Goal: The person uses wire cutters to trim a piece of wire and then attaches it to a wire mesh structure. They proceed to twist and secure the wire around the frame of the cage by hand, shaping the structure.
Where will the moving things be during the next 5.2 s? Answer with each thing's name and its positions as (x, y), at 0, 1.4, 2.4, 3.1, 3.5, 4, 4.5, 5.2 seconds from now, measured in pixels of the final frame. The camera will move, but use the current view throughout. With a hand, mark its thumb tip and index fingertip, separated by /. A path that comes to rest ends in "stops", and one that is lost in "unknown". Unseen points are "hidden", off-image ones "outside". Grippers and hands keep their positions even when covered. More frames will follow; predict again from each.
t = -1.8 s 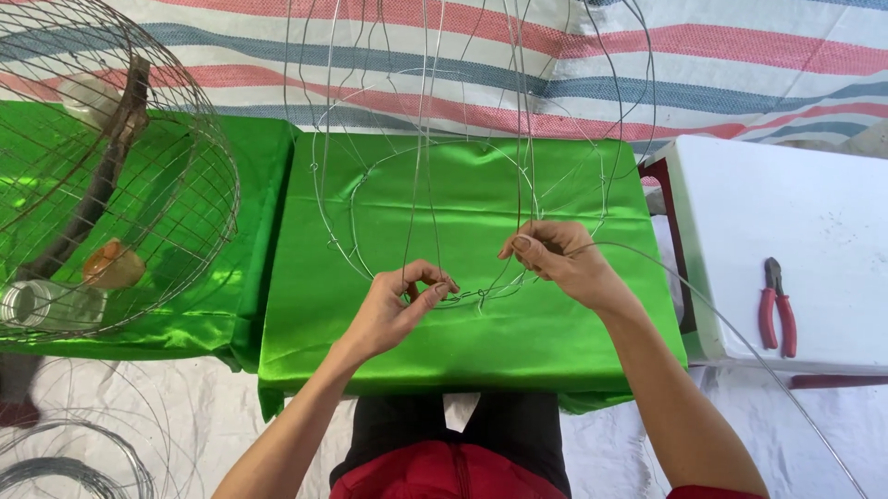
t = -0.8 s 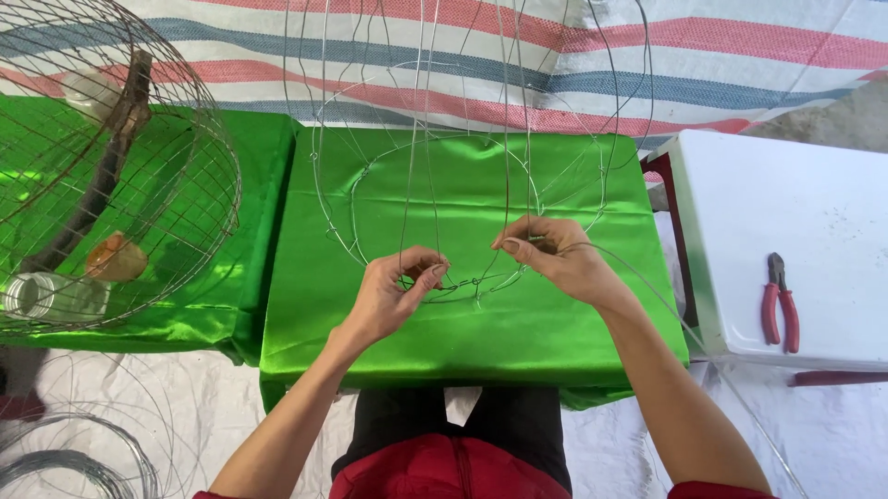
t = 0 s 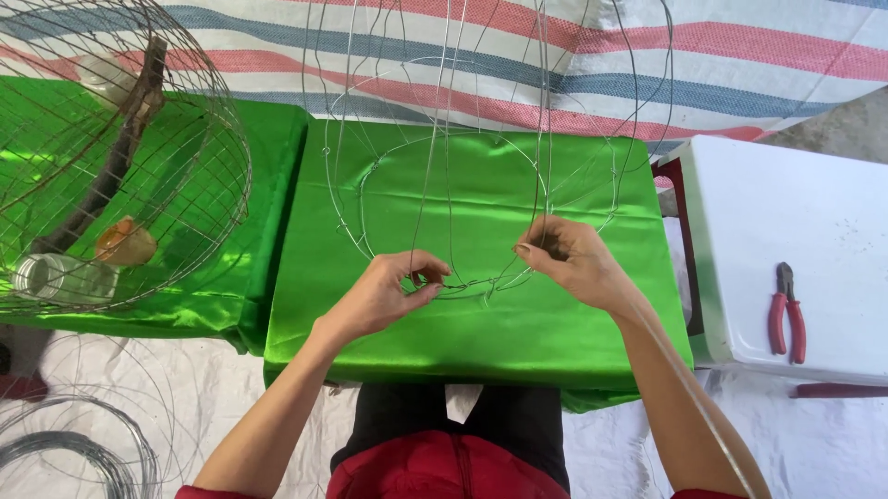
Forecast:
dome-shaped wire cage frame: (483, 133) (481, 127) (487, 120) (474, 119) (467, 120) stops
long loose piece of wire: (669, 353) (680, 321) (662, 322) (563, 351) (486, 367) (474, 369) (488, 366) (477, 384)
left hand: (438, 293)/(448, 277) (417, 293)/(409, 286) (387, 280)/(404, 278) stops
right hand: (520, 252)/(520, 254) (500, 240)/(499, 248) (507, 213)/(500, 223) (473, 264)/(475, 261) (482, 271)/(485, 264) (501, 269)/(502, 263) (517, 267)/(517, 260) (477, 277)/(483, 256)

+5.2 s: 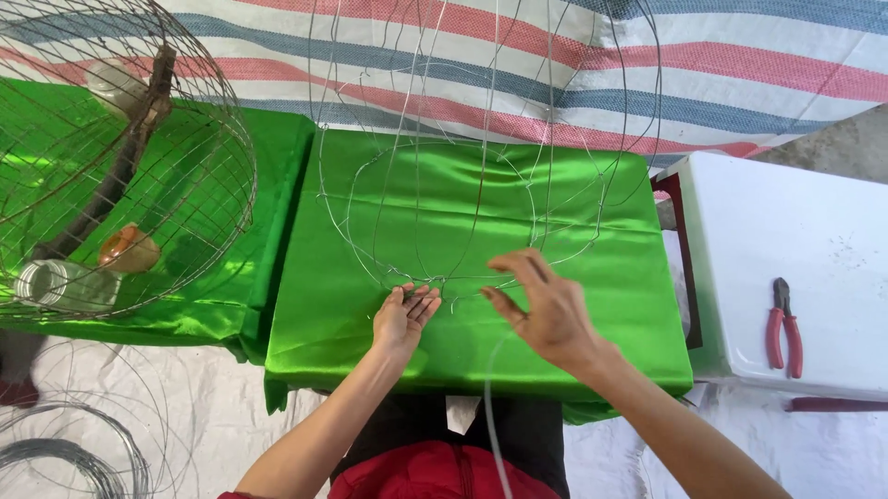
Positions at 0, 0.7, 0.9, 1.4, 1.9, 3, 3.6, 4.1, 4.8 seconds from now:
long loose piece of wire: (488, 395) (468, 383) (471, 383) (482, 384) (555, 394) (490, 381) (481, 376) stops
left hand: (393, 290)/(408, 288) (392, 291)/(408, 288) (393, 290)/(408, 288) (393, 288)/(408, 287) (389, 285)/(404, 282) (397, 291)/(419, 284) (399, 285)/(412, 276) (406, 285)/(414, 282) (410, 298)/(433, 293)
right hand: (489, 288)/(495, 267) (480, 288)/(483, 278) (488, 284)/(492, 270) (498, 286)/(501, 254) (535, 302)/(537, 281) (499, 292)/(494, 288) (493, 288)/(490, 285) stops

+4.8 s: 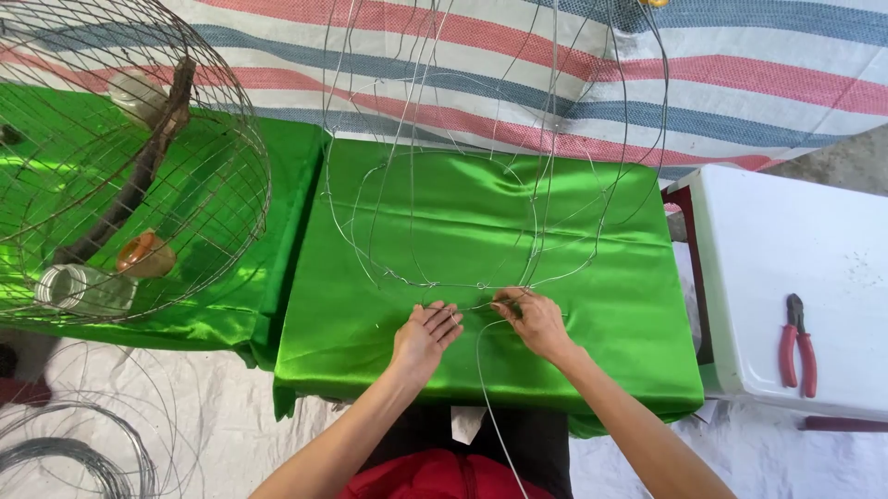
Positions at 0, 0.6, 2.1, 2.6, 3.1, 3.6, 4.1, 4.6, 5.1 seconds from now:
dome-shaped wire cage frame: (483, 141) (486, 149) (485, 145) (481, 146) (481, 145) (479, 145) (475, 143) (448, 120) (447, 125)
long loose piece of wire: (486, 394) (477, 403) (495, 400) (492, 399) (492, 399) (492, 400) (579, 406) (793, 255) (808, 252)
right hand: (495, 305)/(493, 300) (499, 312)/(494, 305) (497, 305)/(496, 301) (494, 306)/(493, 302) (492, 306)/(491, 303) (491, 306)/(490, 301) (559, 297)/(548, 288) (698, 290)/(665, 302) (701, 291)/(683, 292)

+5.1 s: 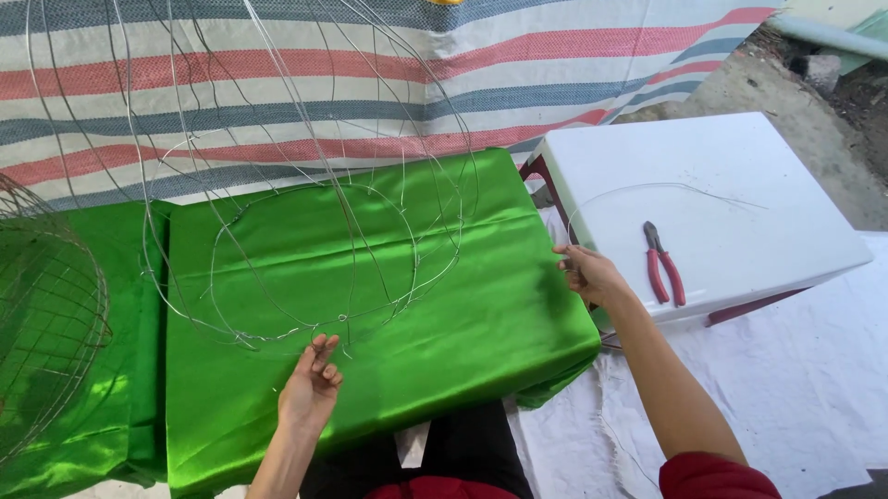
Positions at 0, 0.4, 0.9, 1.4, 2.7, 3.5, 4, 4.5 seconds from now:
dome-shaped wire cage frame: (284, 164) (276, 166) (295, 169) (309, 162) (318, 139) (316, 131) stops
long loose piece of wire: (624, 189) (617, 188) (587, 201) stops
left hand: (309, 349)/(320, 339) (306, 345)/(315, 334) (306, 346)/(323, 337) (287, 371)/(295, 373) (127, 217)/(146, 215) (113, 289)/(97, 237) (185, 309)/(166, 286) (178, 287)/(173, 315)
right hand: (565, 246)/(553, 252) (554, 254)/(551, 257) (511, 199)/(517, 182) (465, 134)/(443, 138) (465, 137)/(462, 144) (509, 184)/(504, 153) (528, 206)/(539, 198) (534, 194)/(546, 211)

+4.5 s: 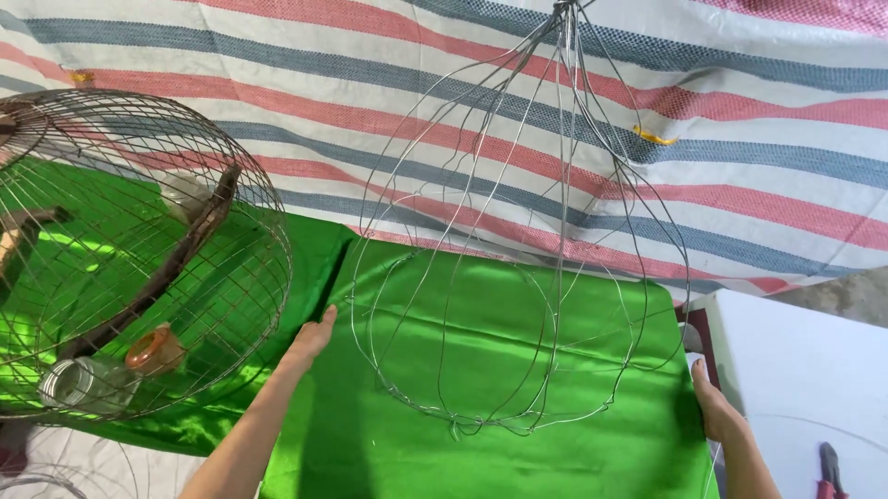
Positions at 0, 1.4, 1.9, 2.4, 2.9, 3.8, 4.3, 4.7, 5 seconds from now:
left hand: (334, 305)/(316, 323) (342, 282)/(324, 304) (353, 284)/(343, 274) (370, 353)/(378, 345) (395, 378)/(389, 366) (405, 413)/(400, 410) (442, 408)/(447, 385) (449, 397)/(452, 395) (454, 400)/(453, 398)
right hand: (698, 355)/(700, 374) (689, 344)/(692, 362) (669, 313)/(668, 311) (590, 402)/(588, 417) (491, 419)/(487, 422) (452, 411)/(456, 398) (466, 419)/(466, 391) (464, 416)/(465, 397) (465, 417)/(464, 399)

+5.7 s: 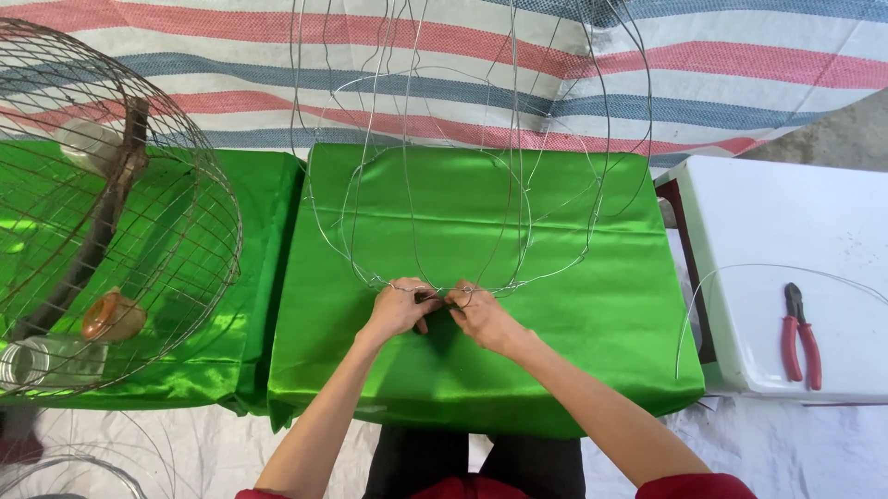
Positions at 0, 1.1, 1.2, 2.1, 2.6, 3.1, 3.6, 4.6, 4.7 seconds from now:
dome-shaped wire cage frame: (463, 133) (464, 134) (466, 133) (466, 126) (452, 117) (468, 124) (458, 124) (437, 103) (440, 105)
left hand: (439, 304)/(440, 307) (440, 308)/(439, 306) (440, 308)/(440, 306) (441, 313)/(439, 308) (425, 317)/(426, 295) (337, 242)/(294, 195) (358, 266)/(328, 221) (350, 267)/(363, 243) (352, 267)/(367, 245)
right hand: (452, 314)/(448, 307) (451, 319)/(447, 299) (451, 318)/(447, 296) (448, 319)/(449, 309) (633, 282)/(609, 256) (639, 168)/(672, 124) (621, 154)/(623, 142) (618, 134)/(581, 154) (605, 130)/(576, 149)

